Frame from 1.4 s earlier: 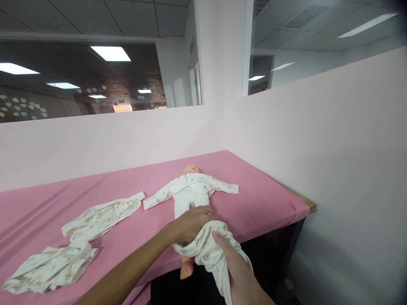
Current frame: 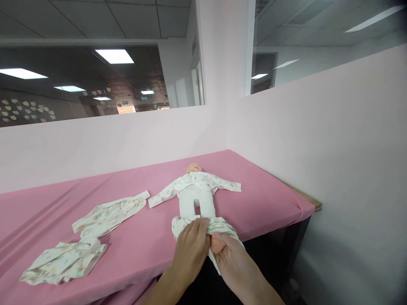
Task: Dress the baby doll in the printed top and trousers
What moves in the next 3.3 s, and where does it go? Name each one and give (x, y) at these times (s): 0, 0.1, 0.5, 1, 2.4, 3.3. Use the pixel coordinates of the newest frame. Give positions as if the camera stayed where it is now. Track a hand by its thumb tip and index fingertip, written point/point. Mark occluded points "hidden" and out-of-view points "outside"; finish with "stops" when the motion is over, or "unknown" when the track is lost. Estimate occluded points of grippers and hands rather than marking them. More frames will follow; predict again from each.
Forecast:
white trousers with green print: (209, 227) (208, 223) (205, 218) (202, 228) (199, 215) (199, 217)
left hand: (202, 236)/(211, 225) (199, 234)/(208, 219) (200, 227)/(204, 215) (183, 234)/(185, 223) (180, 192)/(177, 194) (177, 203)/(176, 205)
right hand: (213, 231)/(209, 228) (216, 232)/(209, 227) (221, 230)/(214, 227) (229, 214)/(224, 213) (211, 193)/(217, 197) (215, 202)/(214, 202)

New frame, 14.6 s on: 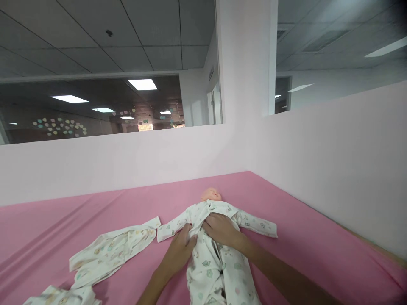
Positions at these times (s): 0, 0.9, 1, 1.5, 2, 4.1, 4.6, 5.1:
white trousers with green print: (220, 269) (220, 269) (220, 269) (220, 269) (221, 271) hidden (234, 296) (234, 296)
white long-sleeved top with green print: (212, 213) (213, 216) (213, 215) (219, 218) (216, 218) (216, 217) (215, 216) (213, 218)
left hand: (195, 236)/(195, 240) (191, 245)/(192, 252) (193, 241)/(195, 242) (222, 240)/(221, 221) outside/(276, 294) unknown
right hand: (204, 221)/(203, 227) (239, 221)/(238, 219) (241, 221)/(240, 218) (256, 229)/(253, 229) (247, 234)/(248, 240) unknown

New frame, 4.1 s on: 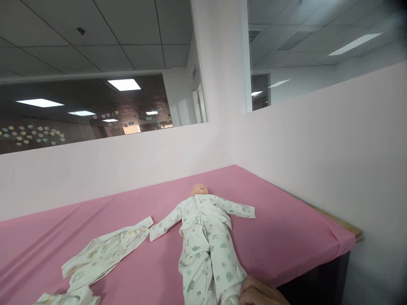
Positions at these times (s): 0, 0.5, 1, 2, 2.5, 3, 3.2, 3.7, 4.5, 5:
white long-sleeved top with green print: (204, 209) (203, 209) (201, 210) (197, 215) stops

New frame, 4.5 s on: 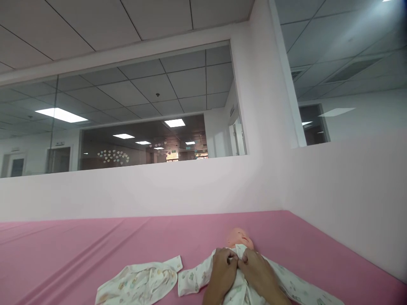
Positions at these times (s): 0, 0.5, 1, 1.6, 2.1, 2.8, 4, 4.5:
white long-sleeved top with green print: (239, 269) (241, 270) (242, 272) (241, 272) (243, 271) (247, 274) (246, 270) (242, 265)
left hand: (234, 259)/(238, 261) (240, 259)/(244, 261) (238, 259)/(243, 264) (235, 260)/(236, 262) (242, 282)/(245, 275) (249, 292)/(254, 287) (191, 255)/(194, 258) (213, 250)/(213, 249)

